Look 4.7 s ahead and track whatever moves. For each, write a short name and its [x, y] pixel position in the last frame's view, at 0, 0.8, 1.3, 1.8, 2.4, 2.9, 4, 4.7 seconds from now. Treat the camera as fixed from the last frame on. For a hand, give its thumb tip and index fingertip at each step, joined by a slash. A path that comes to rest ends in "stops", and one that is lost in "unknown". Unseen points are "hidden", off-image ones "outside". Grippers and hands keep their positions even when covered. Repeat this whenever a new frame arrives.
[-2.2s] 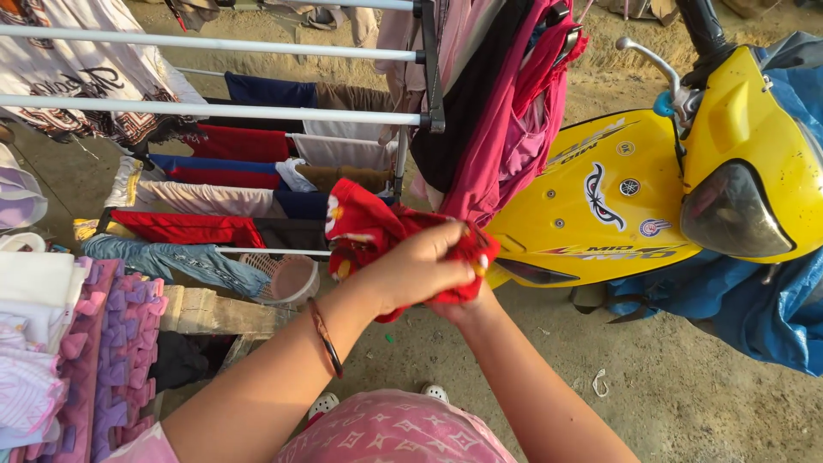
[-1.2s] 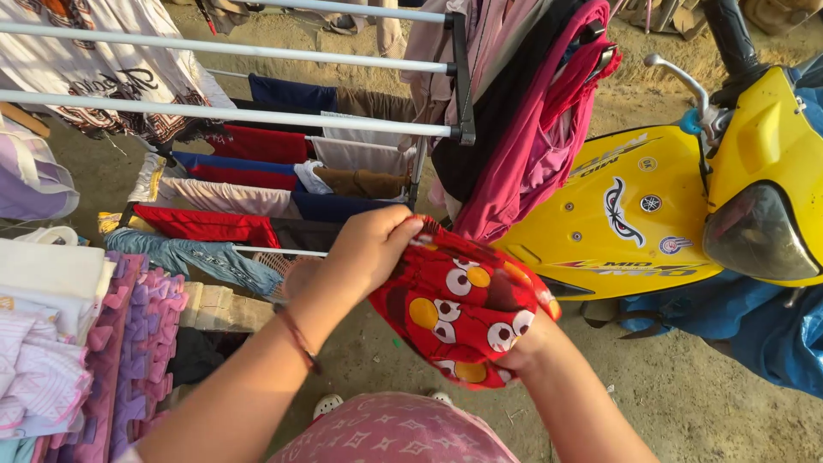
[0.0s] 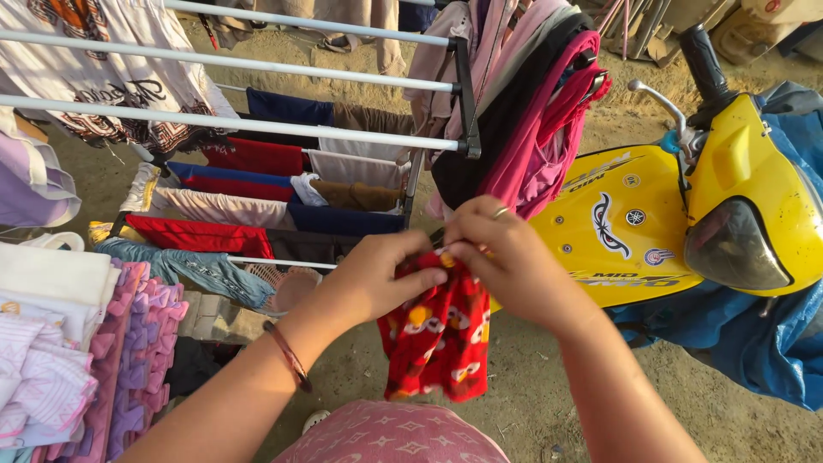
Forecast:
red Elmo-print shorts: [435, 328] [469, 260] [476, 294] [494, 253] [527, 289] [405, 339] hidden hidden
left hand: [437, 272]/[417, 257] [419, 236]/[412, 215] [413, 235]/[396, 212] [496, 260]/[480, 235] [486, 284]/[488, 267] [358, 322]/[369, 320] outside unknown
right hand: [456, 254]/[454, 243] [539, 241]/[542, 227] [558, 283]/[561, 252] [499, 229]/[509, 232] [601, 210]/[589, 191] [439, 308]/[418, 283] outside outside

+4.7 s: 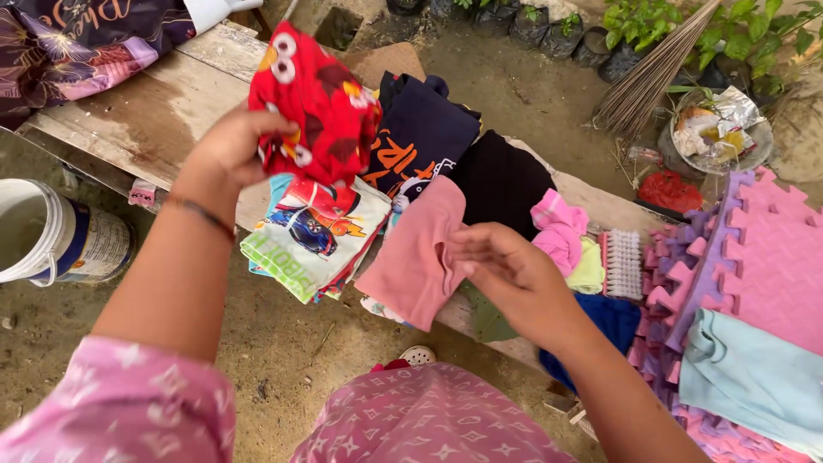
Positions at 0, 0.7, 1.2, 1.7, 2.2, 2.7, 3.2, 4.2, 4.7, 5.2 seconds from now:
red Elmo-print shorts: [315, 109] [336, 99] [326, 119] stops
left hand: [291, 126]/[301, 102] [326, 137]/[327, 100] [720, 361]/[718, 357] outside unknown
right hand: [466, 267]/[456, 244] [536, 287]/[525, 270] outside/[805, 416] unknown

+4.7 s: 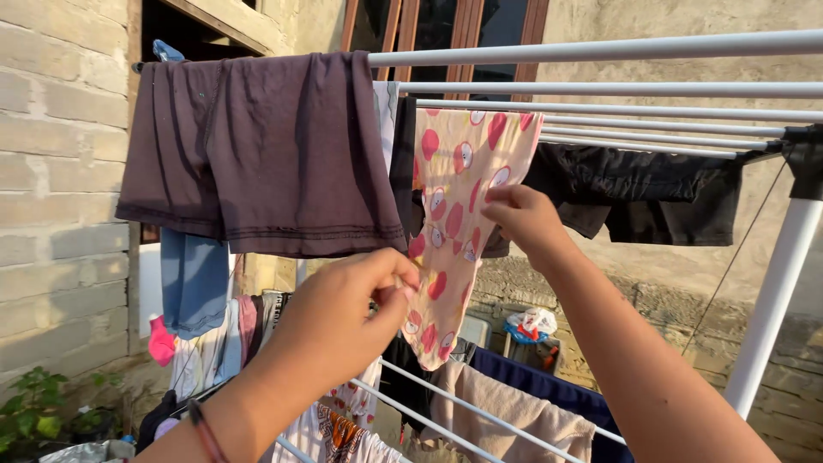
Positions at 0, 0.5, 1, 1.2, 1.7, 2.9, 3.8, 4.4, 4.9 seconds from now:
peach apple-print garment: [457, 212] [540, 287] [473, 294] outside hidden hidden outside outside outside
left hand: [407, 288]/[407, 279] [506, 277]/[484, 242] [466, 360]/[427, 369] outside unknown
right hand: [486, 208]/[489, 193] [588, 134]/[592, 129] [489, 316]/[467, 252] [358, 418]/[386, 329] unknown

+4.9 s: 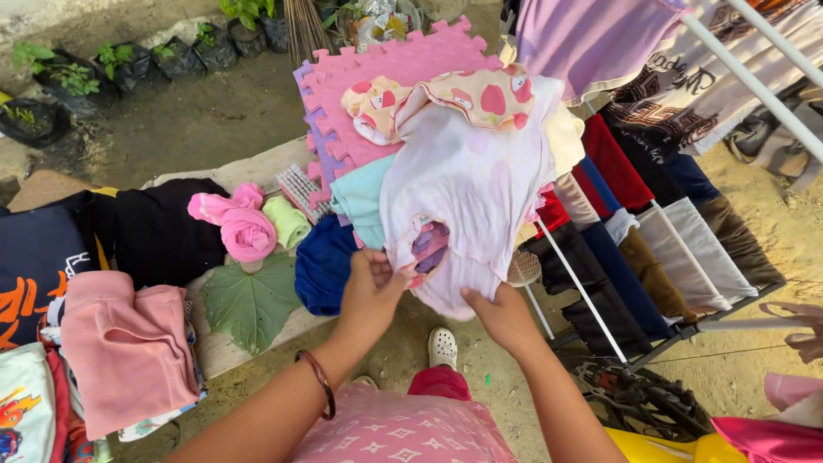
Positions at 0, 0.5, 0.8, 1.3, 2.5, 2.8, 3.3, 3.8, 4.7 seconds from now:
peach apple-print garment: [463, 186] [464, 233] [467, 247] [456, 222] [443, 135] [439, 116] [436, 72] [468, 69] [260, 39]
left hand: [403, 273]/[383, 258] [368, 260]/[411, 260] [398, 248]/[414, 243] [376, 255]/[350, 222] [368, 196]/[352, 213] [332, 131]/[330, 132] [315, 17]/[335, 51] [444, 114]/[460, 85] [252, 148]/[223, 146]
right hand: [465, 291]/[468, 284] [525, 291]/[491, 281] [522, 300]/[486, 291] [542, 291]/[524, 269] [484, 231]/[472, 139] [526, 164]/[507, 130] [467, 36]/[461, 38] [468, 54]/[466, 41] outside

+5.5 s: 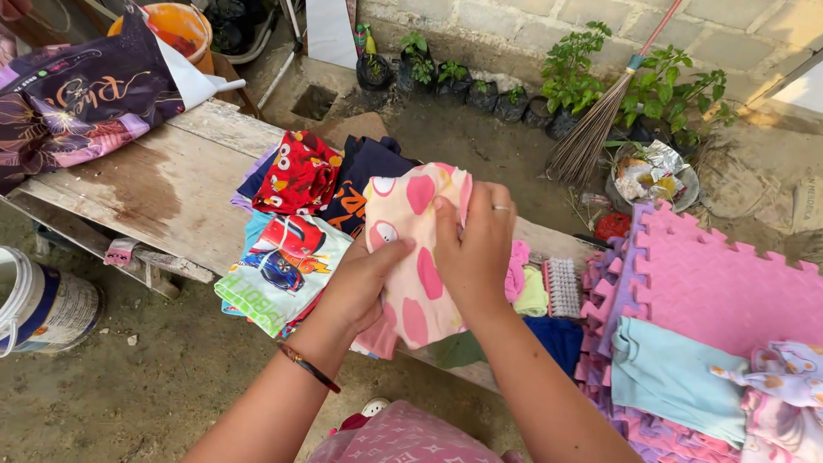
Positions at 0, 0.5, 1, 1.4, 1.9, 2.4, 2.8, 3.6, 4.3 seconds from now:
peach apple-print garment: [414, 251] [385, 293] [400, 279] [419, 282] outside hidden hidden hidden hidden
left hand: [409, 244]/[417, 215] [369, 263]/[350, 235] [419, 311]/[400, 258] [442, 311]/[421, 249] outside outside outside outside outside
right hand: [441, 201]/[460, 192] [408, 277]/[401, 280] [421, 278]/[439, 271] [521, 275]/[520, 271] outside outside outside outside outside

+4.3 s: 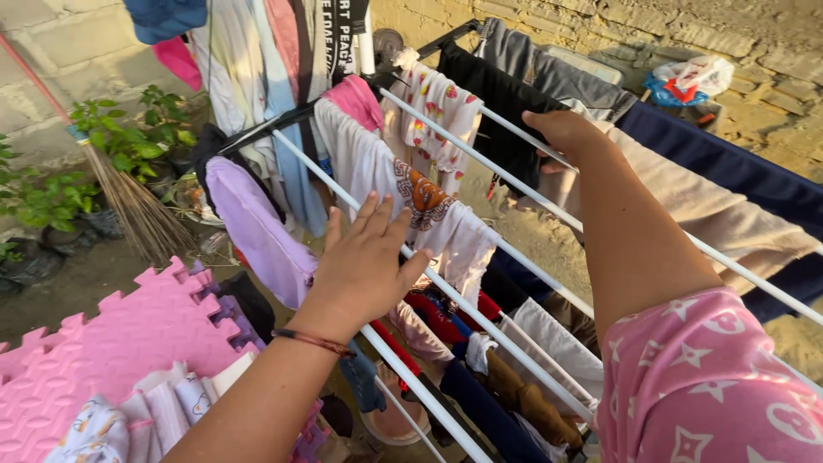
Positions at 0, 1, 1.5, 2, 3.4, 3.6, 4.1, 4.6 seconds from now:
white strawberry-print pants bunched with black garment: [444, 118] [449, 117] [551, 48] [589, 276] [477, 361] [474, 360] [449, 408] [449, 408]
small bright pink cloth: [356, 102] [356, 102] [356, 102] [356, 102] [378, 111] [382, 106] [344, 35] outside
left hand: [425, 254]/[402, 210] [428, 258]/[405, 217] [431, 258]/[397, 197] [501, 374]/[375, 187] [379, 123]/[370, 100] [373, 122]/[365, 100] [313, 37]/[334, 20] [339, 382]/[359, 370]
right hand: [524, 114]/[528, 131] [491, 99]/[492, 92] outside unknown

